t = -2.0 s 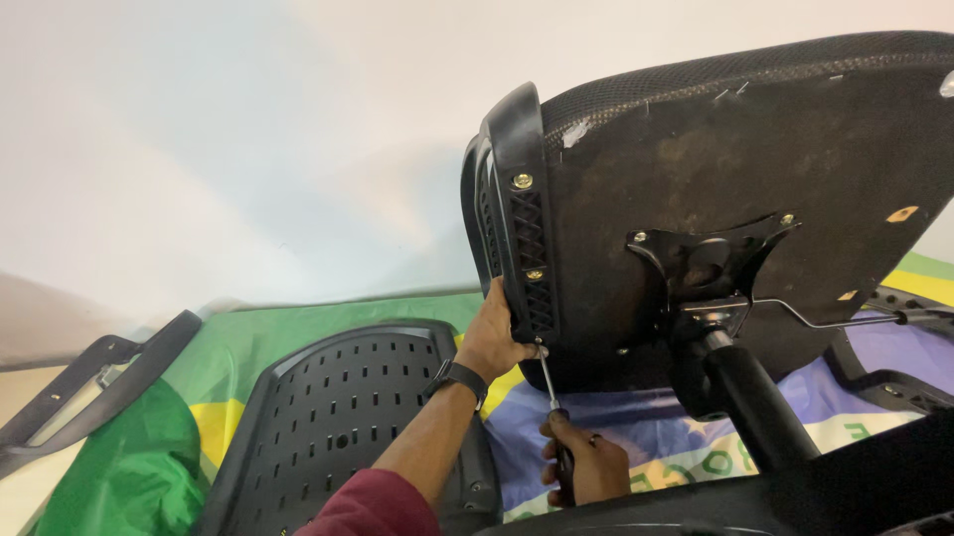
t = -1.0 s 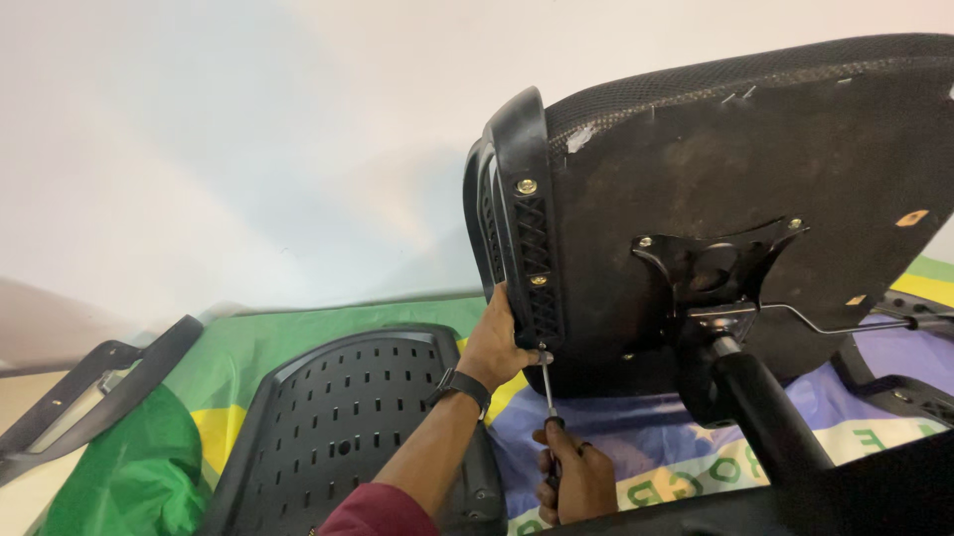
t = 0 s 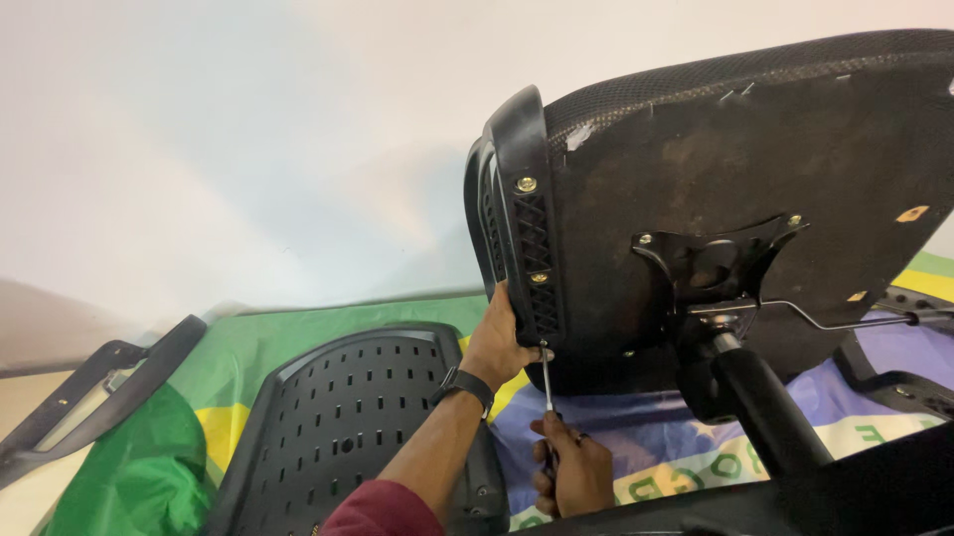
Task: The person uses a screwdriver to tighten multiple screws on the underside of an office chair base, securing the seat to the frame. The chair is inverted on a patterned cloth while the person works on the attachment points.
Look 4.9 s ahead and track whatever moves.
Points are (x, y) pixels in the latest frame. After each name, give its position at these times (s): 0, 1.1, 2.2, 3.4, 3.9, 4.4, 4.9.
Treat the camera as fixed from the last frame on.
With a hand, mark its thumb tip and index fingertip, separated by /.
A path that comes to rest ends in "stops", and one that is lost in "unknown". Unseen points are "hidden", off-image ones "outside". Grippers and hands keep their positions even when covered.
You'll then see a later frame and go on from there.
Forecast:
left hand: (552, 357)/(521, 281) (547, 347)/(545, 349) (546, 361)/(510, 282) (540, 356)/(539, 368) (558, 356)/(572, 375) stops
right hand: (552, 416)/(533, 430) (552, 407)/(539, 425) (570, 414)/(542, 419) (555, 419)/(539, 424) (572, 408)/(550, 417) (563, 426)/(553, 442) (550, 425)/(534, 452)

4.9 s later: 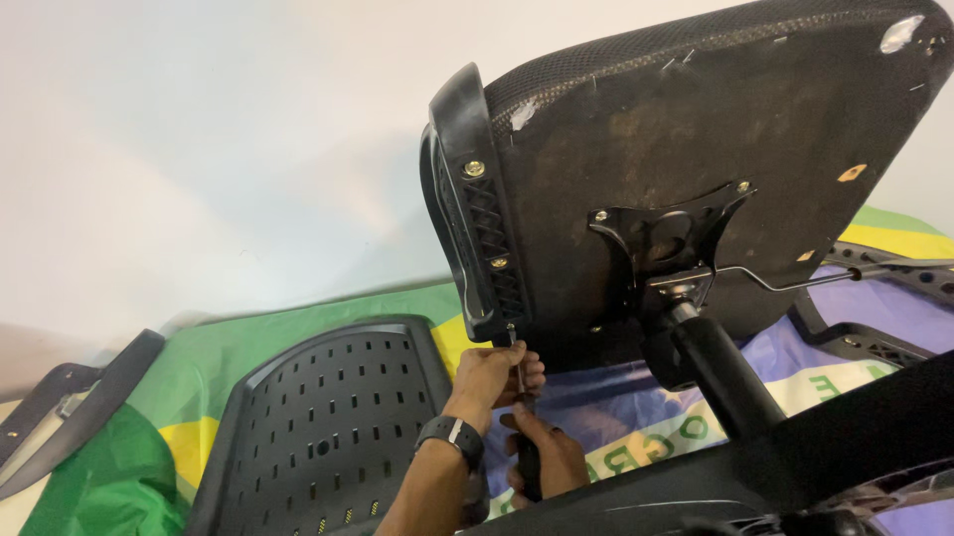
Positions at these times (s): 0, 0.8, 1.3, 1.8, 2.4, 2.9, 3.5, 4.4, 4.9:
right hand: (521, 413)/(508, 441) (528, 409)/(522, 425) (538, 403)/(530, 425) (547, 401)/(509, 418) (534, 405)/(510, 421) (526, 413)/(519, 435) (525, 407)/(520, 425) (546, 402)/(529, 414) (546, 407)/(532, 415)

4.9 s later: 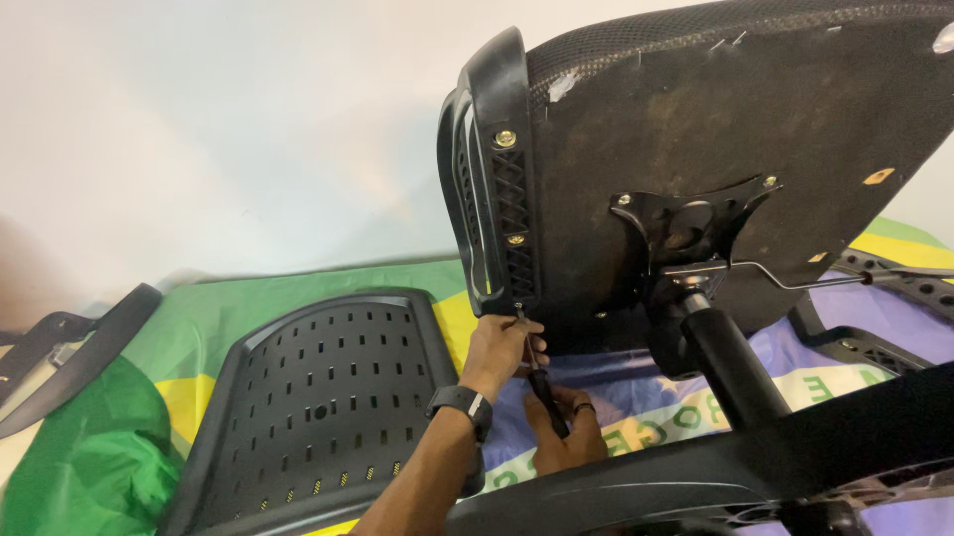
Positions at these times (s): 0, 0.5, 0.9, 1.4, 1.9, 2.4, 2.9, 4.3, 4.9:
left hand: (524, 326)/(541, 331) (531, 314)/(534, 322) (520, 319)/(481, 232) (523, 323)/(501, 257) (521, 321)/(495, 254) (526, 320)/(497, 252) (529, 322)/(498, 252) stops
right hand: (552, 388)/(535, 394) (549, 393)/(533, 396) (566, 387)/(534, 386) (556, 388)/(523, 388) (544, 392)/(515, 396) (540, 391)/(511, 396) (533, 391)/(509, 403) (532, 389)/(537, 403) (548, 379)/(535, 393)

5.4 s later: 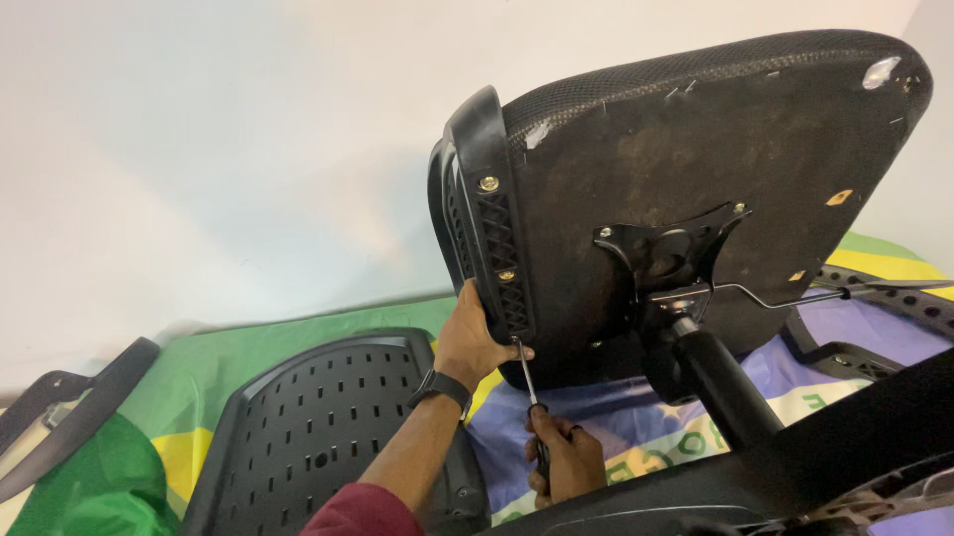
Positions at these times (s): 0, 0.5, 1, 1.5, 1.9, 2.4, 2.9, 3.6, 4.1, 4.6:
left hand: (532, 358)/(492, 284) (529, 355)/(492, 285) (529, 354)/(492, 288) (515, 369)/(484, 329) (522, 367)/(488, 330) (520, 370)/(489, 329) (523, 376)/(489, 329) (543, 381)/(492, 340) (540, 377)/(489, 337) (541, 369)/(490, 336)
right hand: (536, 410)/(529, 433) (541, 410)/(522, 428) (542, 409)/(519, 420) (542, 406)/(512, 420) (549, 400)/(536, 411) (540, 411)/(532, 419) (543, 410)/(532, 426) (545, 413)/(527, 416) stops

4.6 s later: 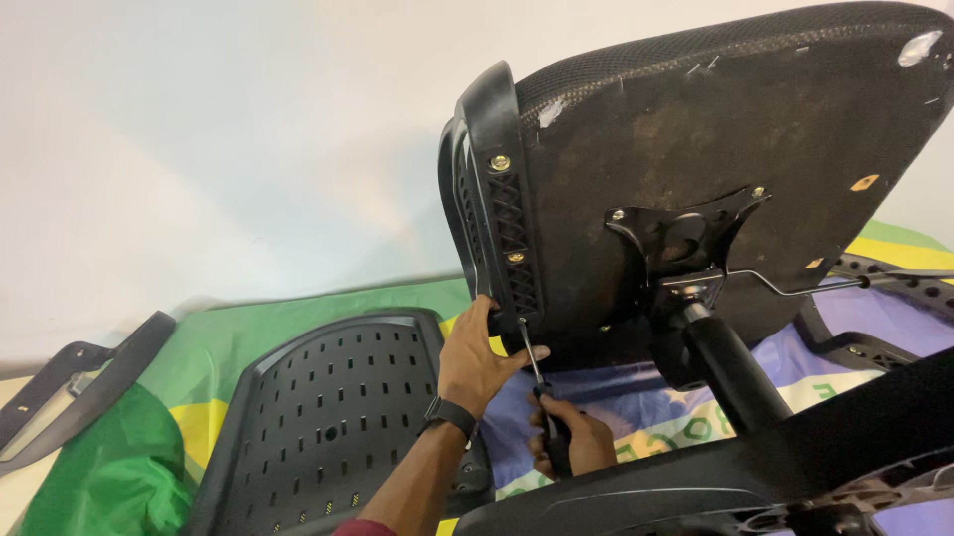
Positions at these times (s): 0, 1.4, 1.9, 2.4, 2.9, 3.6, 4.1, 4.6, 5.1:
right hand: (549, 398)/(531, 402) (540, 400)/(526, 406) (537, 396)/(522, 405) (556, 386)/(522, 393) (535, 394)/(523, 410) (549, 388)/(524, 413) (554, 386)/(523, 409) (555, 388)/(524, 411) (562, 385)/(527, 399)

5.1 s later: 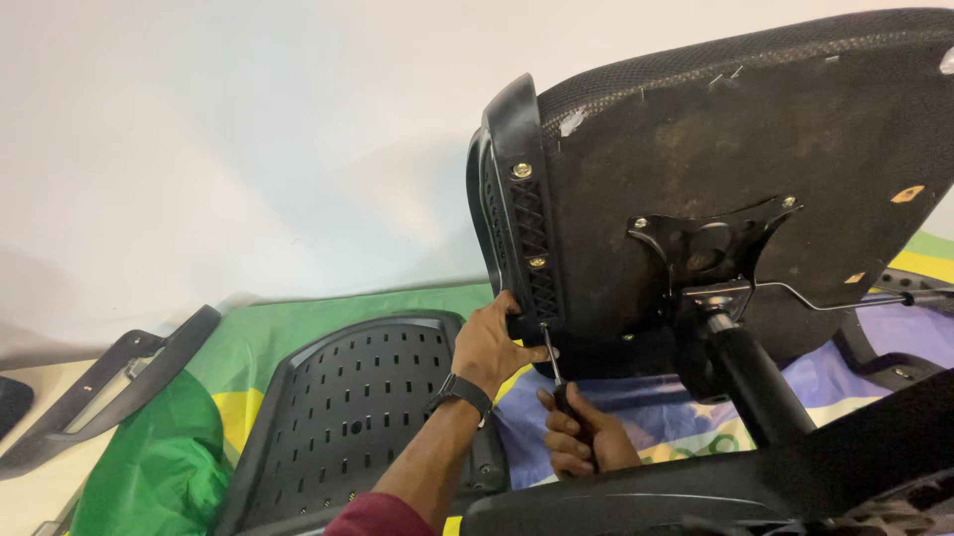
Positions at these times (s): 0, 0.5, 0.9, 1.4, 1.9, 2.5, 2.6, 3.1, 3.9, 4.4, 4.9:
black-handled screwdriver: (562, 393) (564, 393) (555, 393) (559, 397) (550, 400) (553, 397) (557, 398) (592, 480) outside outside outside
small brass screw: (544, 328) (543, 323) (540, 323) (539, 324) (538, 327) (537, 325) (539, 324) (551, 274) (551, 274) hidden hidden
left hand: (551, 357)/(515, 316) (553, 352)/(522, 315) (550, 351)/(516, 314) (547, 348)/(517, 315) (547, 349)/(515, 316) (546, 342)/(515, 314) (546, 339)/(514, 314) (544, 344)/(505, 296) (720, 498)/(703, 484) outside outside
right hand: (576, 386)/(541, 398) (562, 394)/(548, 404) (563, 389)/(530, 402) (559, 401)/(549, 417) (561, 396)/(533, 406) (564, 395)/(537, 412) (571, 391)/(536, 402) (605, 474)/(587, 498) outside outside outside

